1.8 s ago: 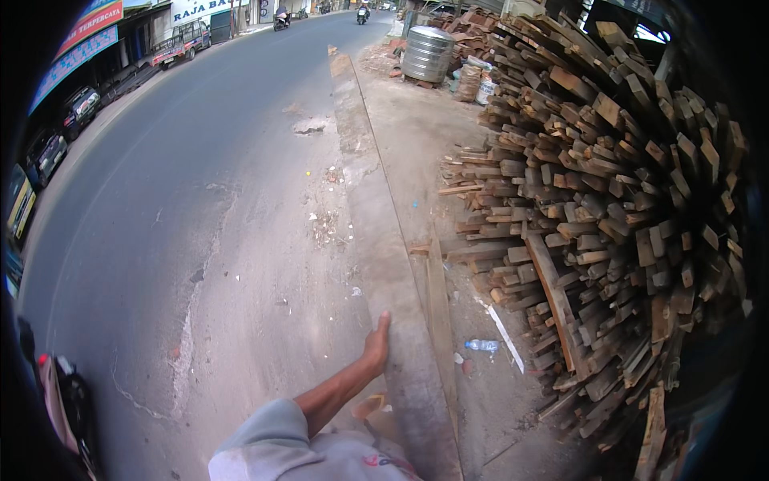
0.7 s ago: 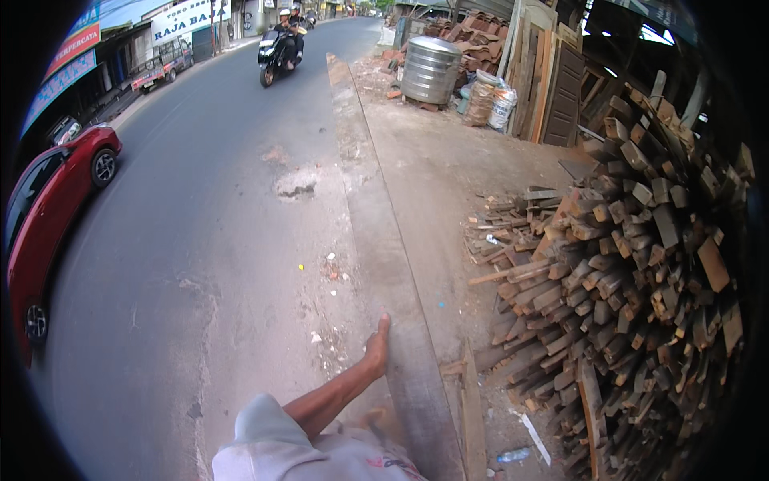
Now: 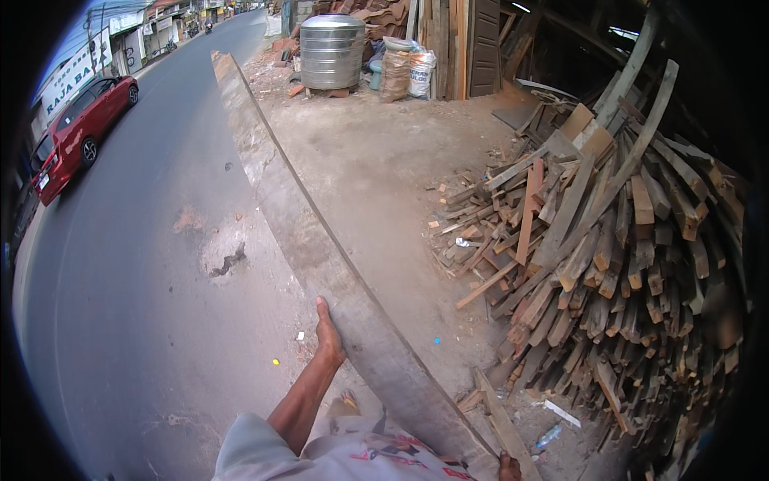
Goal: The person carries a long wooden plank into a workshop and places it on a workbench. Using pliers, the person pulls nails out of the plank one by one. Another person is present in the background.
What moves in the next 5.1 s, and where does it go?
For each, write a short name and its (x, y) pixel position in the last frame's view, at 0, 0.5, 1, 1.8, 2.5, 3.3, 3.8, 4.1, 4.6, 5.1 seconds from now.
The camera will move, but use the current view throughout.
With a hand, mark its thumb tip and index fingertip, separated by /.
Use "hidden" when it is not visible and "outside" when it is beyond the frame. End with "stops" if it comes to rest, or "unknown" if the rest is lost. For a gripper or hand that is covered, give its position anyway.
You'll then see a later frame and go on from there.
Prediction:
long weathered brown-grey plank: (327, 274) (332, 185) (348, 145) (381, 101) (416, 88) (451, 85) (466, 83) (475, 83) (486, 84) (498, 82)
left hand: (318, 299)/(343, 301) (326, 195)/(343, 206) (332, 135)/(348, 148) (373, 92)/(383, 105) (409, 75)/(418, 87) (445, 77)/(452, 89) (460, 72)/(467, 82) (471, 72)/(477, 82) (483, 73)/(489, 82) (496, 74)/(499, 82)
right hand: (500, 456)/(499, 461) (477, 367)/(479, 375) (459, 281)/(458, 297) (448, 205)/(445, 225) (448, 170)/(439, 183) (463, 140)/(457, 150) (467, 121)/(464, 129) (475, 118)/(472, 126) (487, 107)/(488, 114) (497, 98)/(494, 103)

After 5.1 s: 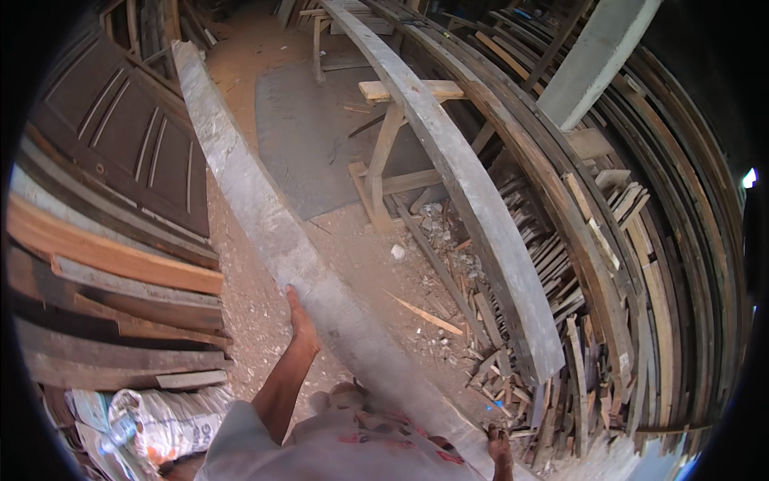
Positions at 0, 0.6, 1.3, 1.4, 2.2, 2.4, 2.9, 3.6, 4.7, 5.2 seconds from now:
long weathered brown-grey plank: (309, 279) (280, 181) (299, 100) (299, 94) (303, 68) (302, 69) (298, 72) (313, 64) (327, 66) (335, 47)
left hand: (286, 286)/(317, 280) (256, 161)/(281, 168) (286, 95)/(304, 109) (289, 88)/(308, 102) (294, 56)/(303, 72) (293, 57)/(303, 72) (290, 43)/(298, 56) (300, 34)/(304, 46) (319, 34)/(319, 48) unknown
right hand: (491, 423)/(489, 427) (432, 330)/(434, 347) (397, 243)/(400, 264) (396, 233)/(397, 256) (349, 168)/(352, 184) (345, 163)/(348, 184) (323, 113)/(320, 124) (339, 74)/(327, 88) (357, 62)/(356, 76) (350, 50)/(354, 56)

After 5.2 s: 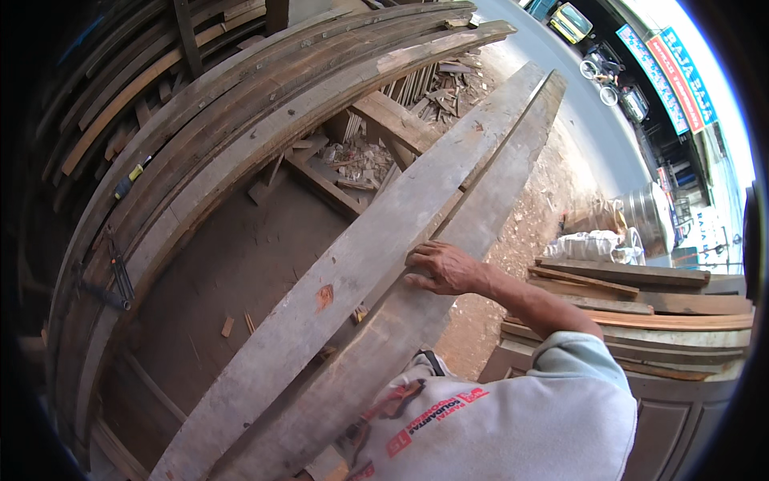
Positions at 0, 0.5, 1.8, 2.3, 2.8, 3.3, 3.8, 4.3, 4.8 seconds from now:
long weathered brown-grey plank: (394, 334) (422, 297) (525, 106) (525, 106) (525, 106) (525, 106) (525, 106) (525, 106) (537, 108)
right hand: (411, 281)/(413, 267) (434, 283)/(438, 253) (522, 283)/(515, 275) (549, 230)/(540, 231) (566, 193)/(563, 200) (579, 165)/(576, 170) (572, 111)/(569, 114) (546, 80)/(540, 84) (540, 73)/(534, 77)

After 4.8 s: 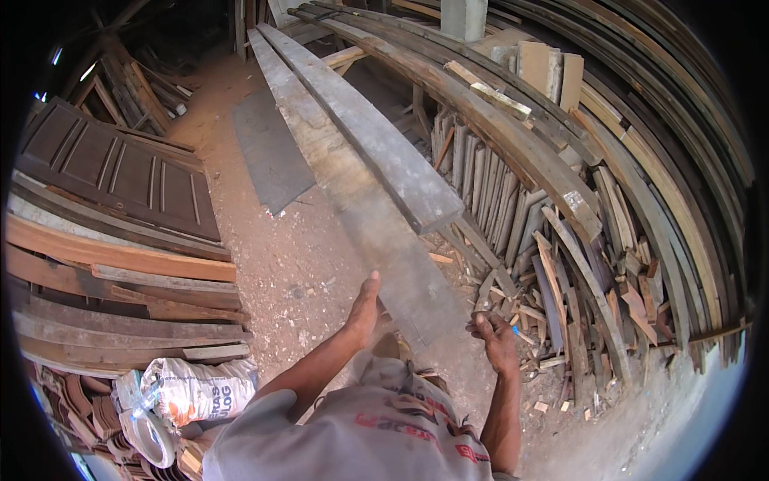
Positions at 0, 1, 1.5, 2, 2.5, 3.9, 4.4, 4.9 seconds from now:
long weathered brown-grey plank: (336, 168) (324, 174) (321, 154) (321, 144) (322, 151) (339, 133) stops
shorter pale grey plank: (354, 120) (353, 119) (346, 99) (346, 91) (369, 84) (376, 87) (381, 83) (388, 79)
left hand: (374, 272)/(391, 276) (353, 293)/(363, 299) (354, 291)/(371, 293) (361, 292)/(374, 293) (363, 295)/(377, 298) (447, 169)/(445, 178) (460, 157)/(445, 169) (482, 151)/(447, 152)
right hand: (480, 317)/(475, 319) (448, 212)/(438, 217) (445, 199)/(429, 211) (454, 195)/(443, 205) (489, 177)/(483, 183) (473, 163)/(476, 181) (480, 161)/(470, 179) (472, 178)/(454, 184)

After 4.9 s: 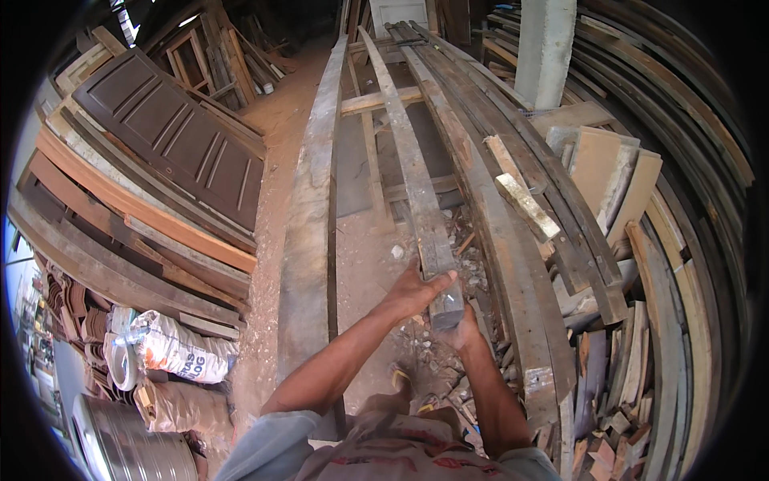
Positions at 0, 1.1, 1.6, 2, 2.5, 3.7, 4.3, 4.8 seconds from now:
long weathered brown-grey plank: (311, 198) (311, 198) (311, 198) (311, 198) (307, 235) (307, 222) (308, 219) (319, 208)
shorter pale grey plank: (406, 144) (421, 141) (429, 145) (435, 134) (460, 147) (439, 133) stops
left hand: (457, 274)/(431, 255) (445, 260)/(475, 265) (446, 296)/(423, 279) (292, 353)/(269, 338) (298, 360)/(300, 349) (310, 363)/(327, 346) (313, 357)/(329, 346) (324, 360)/(328, 343)
right hand: (458, 288)/(436, 287) (453, 279)/(461, 269) (479, 289)/(497, 276) (490, 270)/(511, 261) (468, 288)/(513, 272) (334, 392)/(373, 381) (342, 390)/(370, 380) (387, 390)/(391, 384)

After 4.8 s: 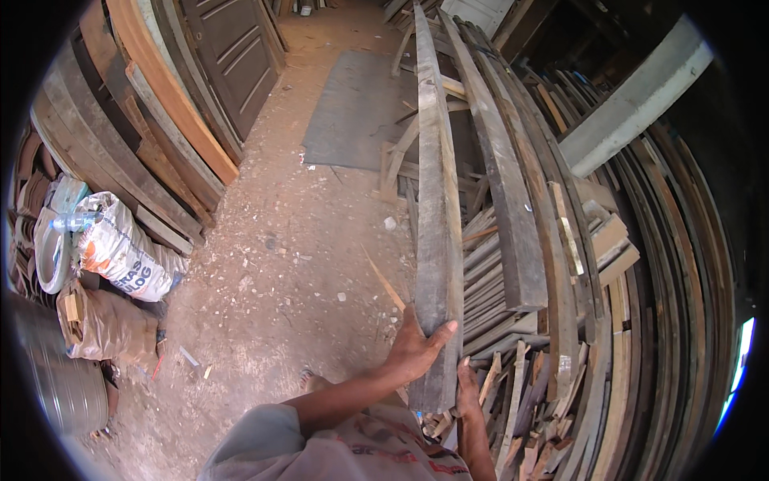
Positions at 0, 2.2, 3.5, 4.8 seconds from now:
long weathered brown-grey plank: (437, 168) (479, 223) (479, 223) (433, 66)
left hand: (454, 324)/(420, 305) (211, 297)/(207, 298) (299, 85)/(294, 90) (401, 32)/(397, 38)
right hand: (464, 359)/(448, 354) (319, 180)/(324, 188) (397, 87)/(396, 94) (436, 52)/(431, 68)

